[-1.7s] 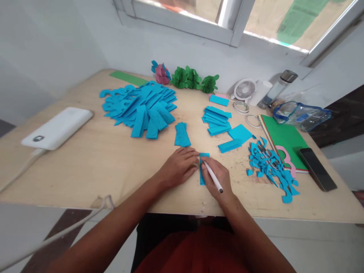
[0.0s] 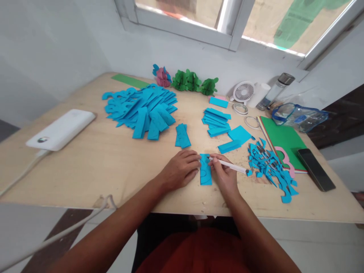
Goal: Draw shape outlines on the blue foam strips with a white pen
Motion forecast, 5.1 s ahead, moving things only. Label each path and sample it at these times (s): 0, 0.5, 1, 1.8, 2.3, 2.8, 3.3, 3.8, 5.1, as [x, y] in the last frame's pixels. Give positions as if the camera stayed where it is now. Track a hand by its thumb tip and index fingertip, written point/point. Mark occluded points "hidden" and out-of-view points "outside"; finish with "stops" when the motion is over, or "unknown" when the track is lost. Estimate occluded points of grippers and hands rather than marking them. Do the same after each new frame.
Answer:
white pen: [229, 165] [225, 158] [221, 159] [219, 158] stops
right hand: [214, 159]/[210, 157] [211, 154]/[208, 153] [207, 155]/[206, 157] stops

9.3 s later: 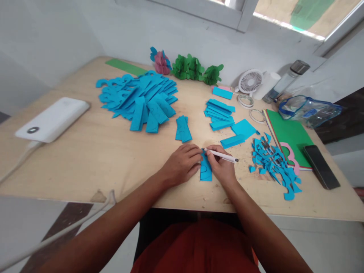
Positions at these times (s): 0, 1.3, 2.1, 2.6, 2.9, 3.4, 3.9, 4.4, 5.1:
left hand: [199, 164]/[203, 164] [200, 163]/[203, 164] [200, 163]/[203, 164] [199, 164]/[203, 164] [199, 164]/[203, 164] [199, 163]/[202, 164] [199, 164]/[203, 164] [202, 172]/[205, 161] [199, 170]/[203, 162]

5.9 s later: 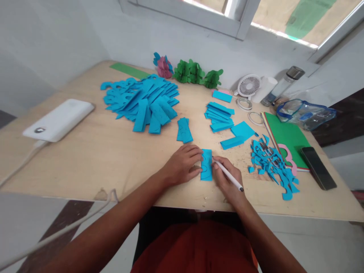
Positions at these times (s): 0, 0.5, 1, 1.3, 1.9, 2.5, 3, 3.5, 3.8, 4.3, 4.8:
white pen: [228, 174] [226, 179] [226, 178] [226, 178] [227, 178] [227, 178] [226, 178] [226, 178] [226, 178] [228, 179] [225, 182]

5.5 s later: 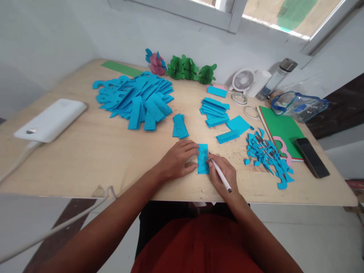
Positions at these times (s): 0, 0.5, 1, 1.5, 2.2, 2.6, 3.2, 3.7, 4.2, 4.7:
white pen: [221, 174] [216, 178] [216, 178] [225, 170] [220, 155] [217, 156] stops
right hand: [211, 164]/[205, 157] [209, 165]/[203, 158] [209, 165]/[203, 158] [213, 161]/[208, 156] [206, 151]/[206, 153] [205, 152]/[204, 153] stops

